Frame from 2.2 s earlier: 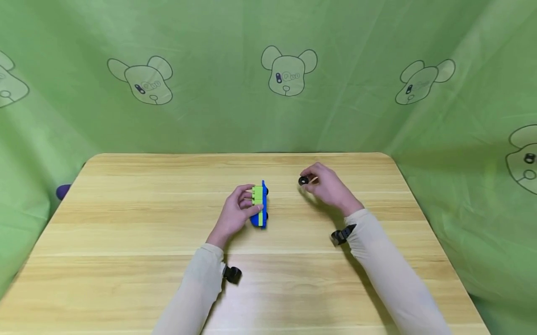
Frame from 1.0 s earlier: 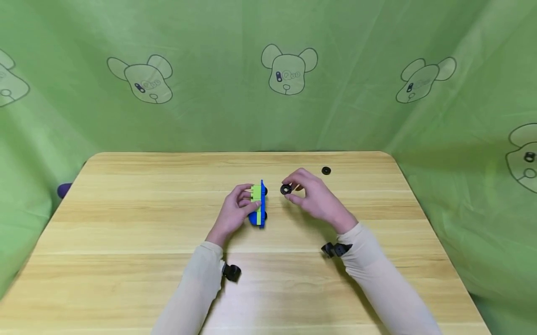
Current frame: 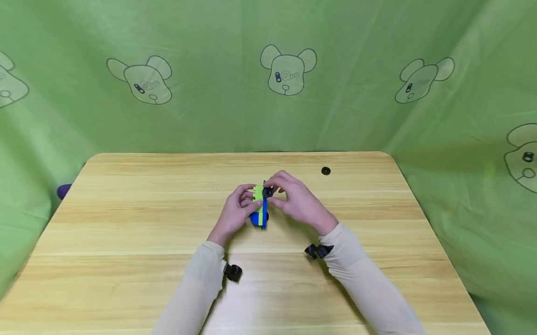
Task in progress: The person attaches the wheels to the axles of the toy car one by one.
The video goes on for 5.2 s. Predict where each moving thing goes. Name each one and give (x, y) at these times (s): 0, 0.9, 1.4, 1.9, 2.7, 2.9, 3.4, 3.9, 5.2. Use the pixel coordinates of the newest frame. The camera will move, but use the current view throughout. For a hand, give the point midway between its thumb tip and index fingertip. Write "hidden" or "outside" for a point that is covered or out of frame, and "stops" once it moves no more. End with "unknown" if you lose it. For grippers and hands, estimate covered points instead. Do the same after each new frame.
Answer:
right hand: (279, 193) (277, 193) (277, 190) (278, 190) (276, 191) (277, 191) (276, 190) (282, 187) (300, 182)

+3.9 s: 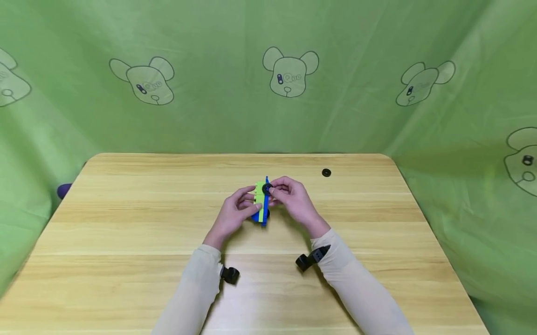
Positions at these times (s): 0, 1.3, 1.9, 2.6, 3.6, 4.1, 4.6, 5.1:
black toy wheel: (326, 172) (326, 172) (326, 172) (326, 172) (328, 173) (331, 175) (329, 177) (325, 185)
right hand: (283, 188) (301, 184) (335, 176) (339, 169) (338, 172) (341, 174) (340, 177) (336, 185)

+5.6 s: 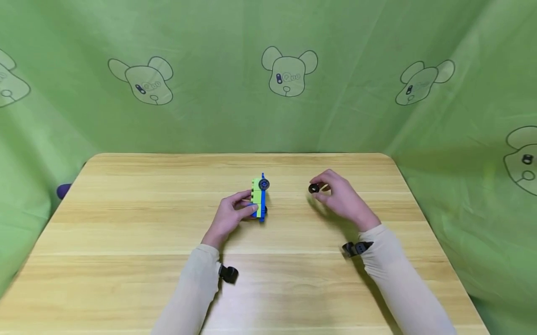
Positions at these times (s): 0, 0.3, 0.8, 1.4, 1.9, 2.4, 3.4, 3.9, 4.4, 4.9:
black toy wheel: (314, 188) (310, 193) (296, 201) (286, 208) (280, 211) (272, 212) (265, 211) stops
right hand: (324, 189) (320, 192) (308, 200) (297, 208) (292, 212) (285, 213) (277, 212) (276, 210) (280, 204) (280, 203)

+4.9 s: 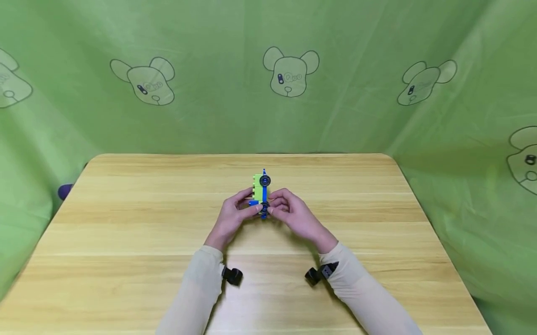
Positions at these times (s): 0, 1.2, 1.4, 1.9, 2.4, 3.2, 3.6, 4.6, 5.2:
black toy wheel: (265, 181) (267, 181) (267, 180) (269, 181) (267, 182) (275, 190) (275, 192) (276, 209) (276, 202)
black toy wheel: (264, 208) (267, 209) (267, 209) (268, 209) (267, 209) (264, 214) (257, 213) (249, 215) (251, 201)
left hand: (271, 197) (273, 197) (274, 197) (274, 196) (272, 196) (272, 200) (269, 196) (270, 199) (262, 186)
right hand: (282, 204) (282, 206) (282, 207) (282, 206) (282, 207) (289, 195) (292, 190) (289, 194) (294, 190)

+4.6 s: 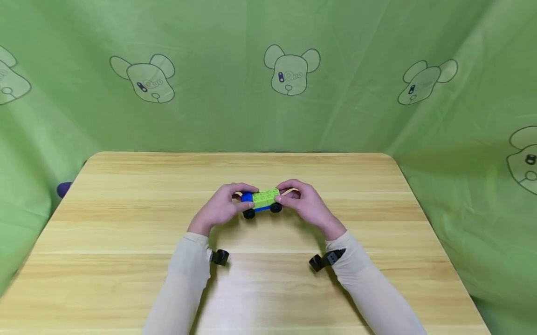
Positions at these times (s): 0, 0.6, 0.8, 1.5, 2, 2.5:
blue and green toy car: (262, 200) (265, 190) (263, 188) (262, 180) (261, 169) (260, 169)
black toy wheel: (276, 207) (276, 201) (275, 199) (273, 189) (272, 179) (271, 178)
black toy wheel: (249, 213) (251, 199) (249, 196) (249, 189) (250, 178) (249, 177)
left hand: (270, 197) (262, 185) (262, 182) (261, 175) (262, 166) (260, 167)
right hand: (289, 193) (294, 189) (293, 187) (290, 178) (289, 168) (287, 168)

